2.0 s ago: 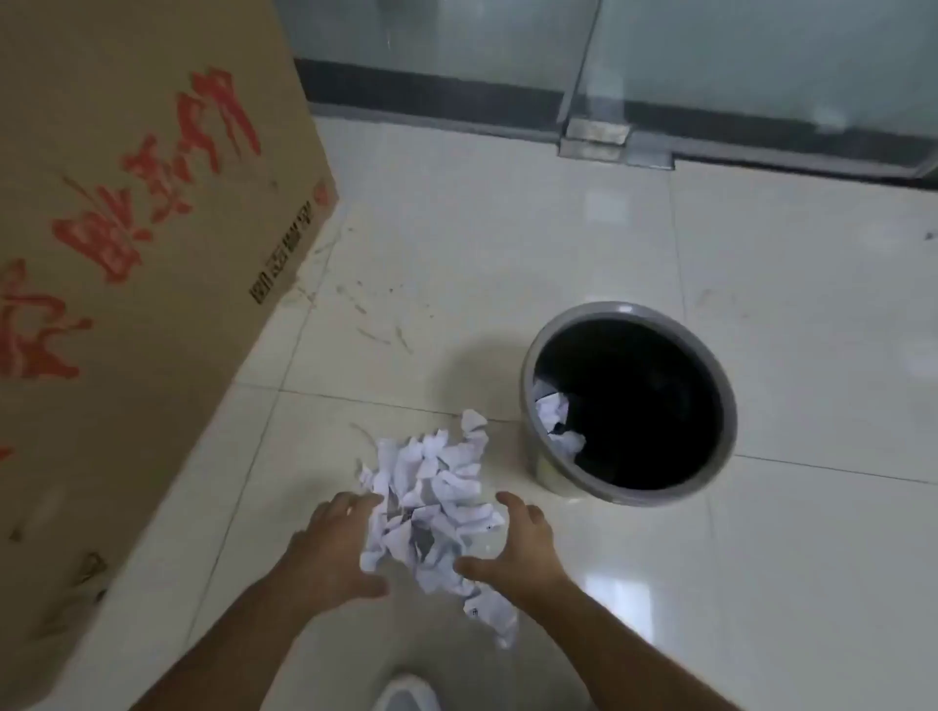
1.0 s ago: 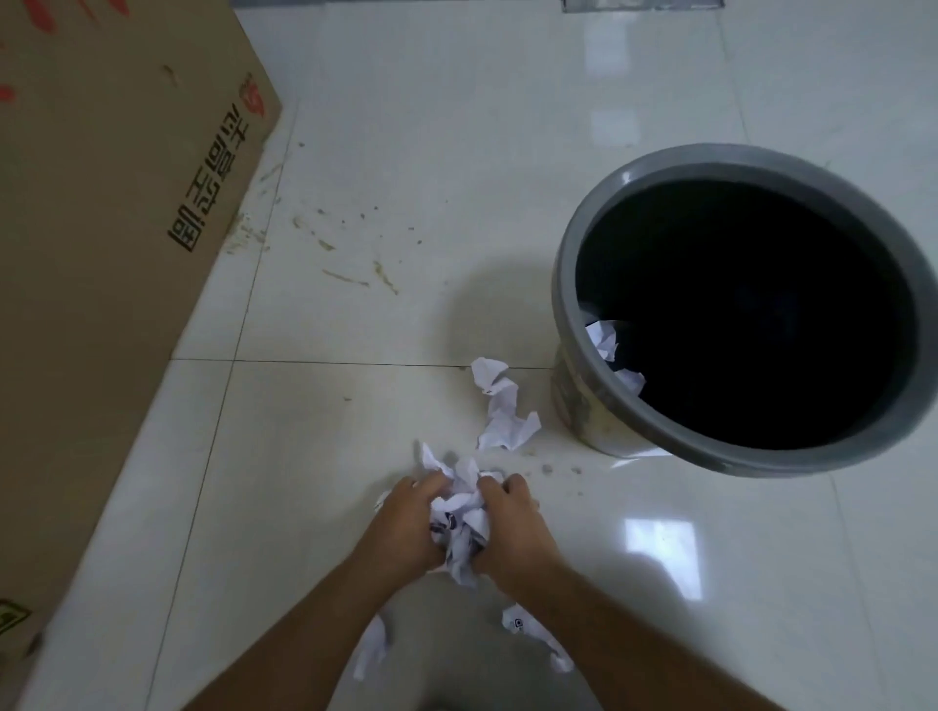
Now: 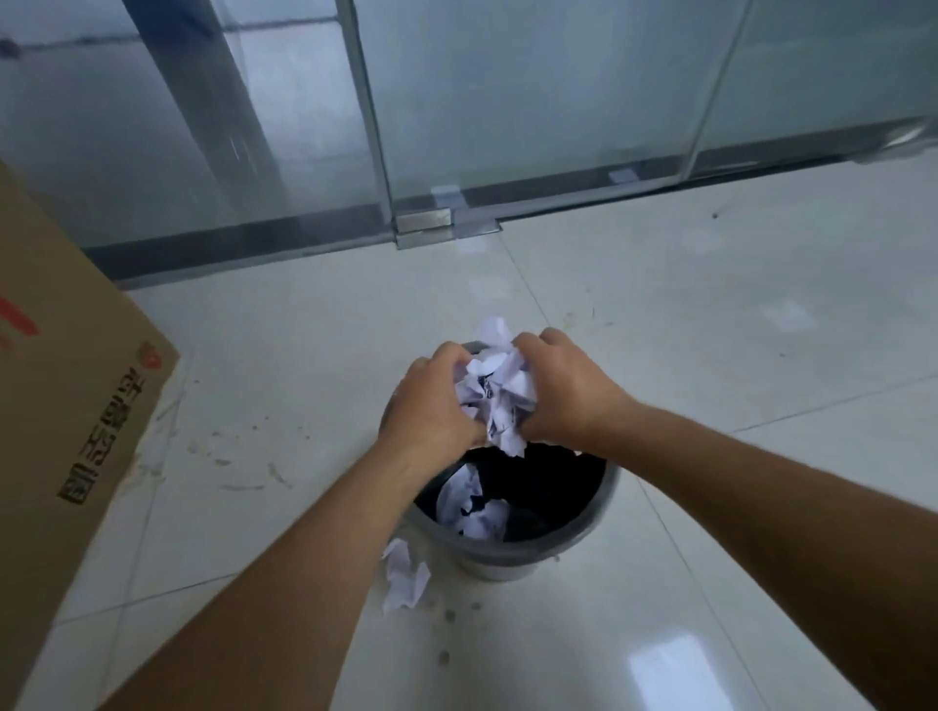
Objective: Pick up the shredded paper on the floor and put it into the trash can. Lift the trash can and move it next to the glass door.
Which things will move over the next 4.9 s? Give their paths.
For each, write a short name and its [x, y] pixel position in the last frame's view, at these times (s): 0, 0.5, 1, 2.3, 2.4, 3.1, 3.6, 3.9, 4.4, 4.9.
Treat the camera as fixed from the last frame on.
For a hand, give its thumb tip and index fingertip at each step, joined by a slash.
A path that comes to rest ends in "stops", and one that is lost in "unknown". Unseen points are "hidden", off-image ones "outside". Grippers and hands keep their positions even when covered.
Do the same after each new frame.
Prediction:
gray-rimmed trash can: [506, 484] [506, 484] [506, 484] [506, 484] [506, 484] [506, 484] [506, 484] [506, 484] [501, 455] [498, 458]
bunch of shredded white paper: [495, 388] [480, 491] stops
twisted white paper scrap: [403, 576] [403, 576] [403, 576] [425, 591] [412, 634] [303, 420] [469, 404] [485, 410] hidden hidden
white paper scrap with black mark: outside outside outside [483, 672] [469, 666] [334, 400] [513, 369] [527, 425] hidden hidden
left hand: [482, 420]/[478, 375] [474, 484]/[458, 378] [338, 585]/[327, 518] [407, 617]/[409, 578] [399, 639]/[395, 626] [300, 399]/[294, 399] [476, 373]/[470, 364] [503, 400]/[492, 356] [407, 418]/[383, 390] [390, 429]/[390, 398]
right hand: [517, 414]/[520, 373] [526, 475]/[516, 362] [350, 668]/[336, 601] [514, 671]/[504, 669] [501, 665]/[491, 663] [371, 422]/[366, 417] [537, 391]/[539, 386] [523, 415]/[535, 379] [581, 420]/[601, 360] [593, 411]/[579, 371]

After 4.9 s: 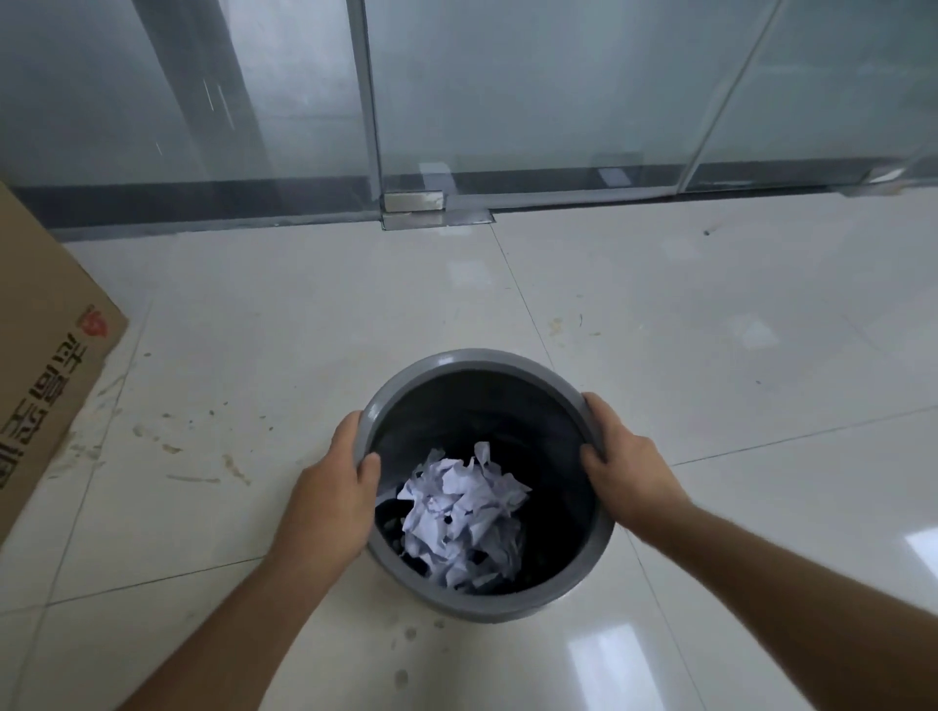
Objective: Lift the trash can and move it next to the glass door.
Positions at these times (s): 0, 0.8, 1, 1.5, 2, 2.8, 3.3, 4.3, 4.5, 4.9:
gray-rimmed trash can: [484, 485] hidden hidden hidden hidden hidden hidden hidden hidden outside

